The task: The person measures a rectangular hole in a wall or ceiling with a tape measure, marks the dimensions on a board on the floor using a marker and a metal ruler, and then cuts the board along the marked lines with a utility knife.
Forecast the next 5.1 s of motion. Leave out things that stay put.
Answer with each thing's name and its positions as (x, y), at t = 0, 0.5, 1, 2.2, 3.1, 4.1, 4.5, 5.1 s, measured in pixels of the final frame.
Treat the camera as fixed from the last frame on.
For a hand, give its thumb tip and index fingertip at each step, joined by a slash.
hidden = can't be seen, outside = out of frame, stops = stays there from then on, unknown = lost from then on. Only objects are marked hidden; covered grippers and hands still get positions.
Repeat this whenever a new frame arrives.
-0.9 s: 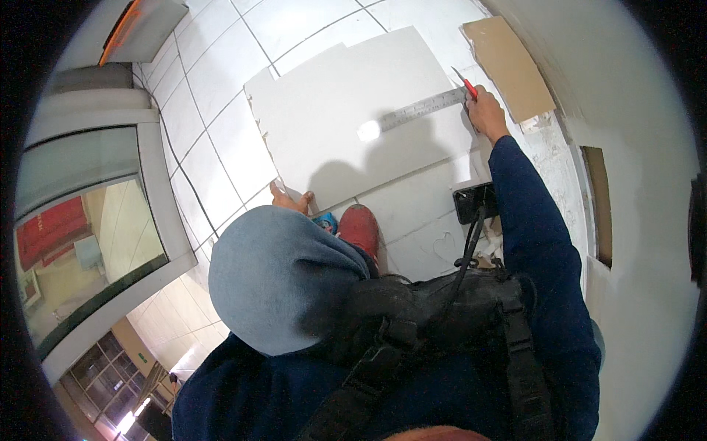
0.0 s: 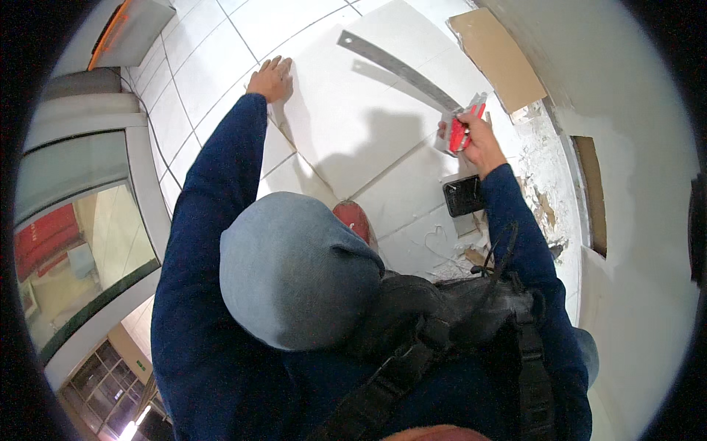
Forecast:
white drywall board: (359, 97) (328, 101) (315, 103) (363, 103) stops
metal square ruler with red handle: (415, 79) (394, 54) (401, 71) (387, 132) stops
red utility knife: (475, 117) (461, 85) (467, 107) (405, 188) (420, 185) (420, 174) stops
left hand: (287, 78)/(284, 62) (257, 131)/(239, 107) (266, 177)/(244, 132) (376, 114)/(366, 69) (383, 121)/(367, 69) stops
right hand: (458, 116)/(455, 115) (436, 84)/(437, 82) (445, 100)/(445, 100) (393, 174)/(394, 173) (403, 178)/(410, 174) stops

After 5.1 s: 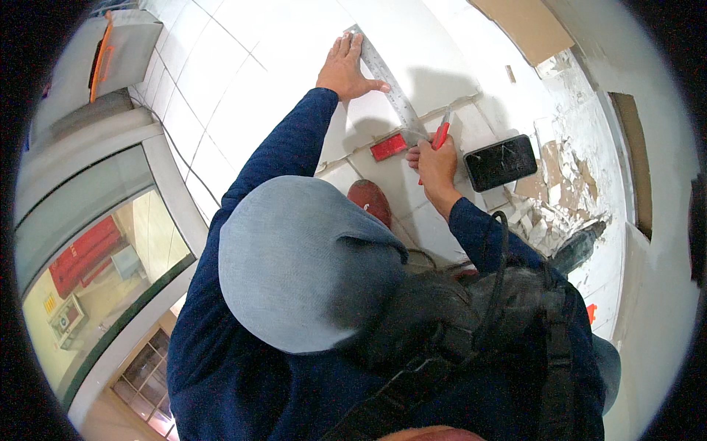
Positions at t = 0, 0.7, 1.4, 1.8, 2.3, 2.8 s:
red utility knife: (439, 139) (439, 139) (439, 138) (441, 137) (452, 132) (413, 51)
right hand: (421, 141)/(427, 140) (420, 141)/(426, 139) (420, 141)/(426, 139) (431, 140)/(434, 143) (444, 132)/(443, 134) (411, 65)/(420, 55)

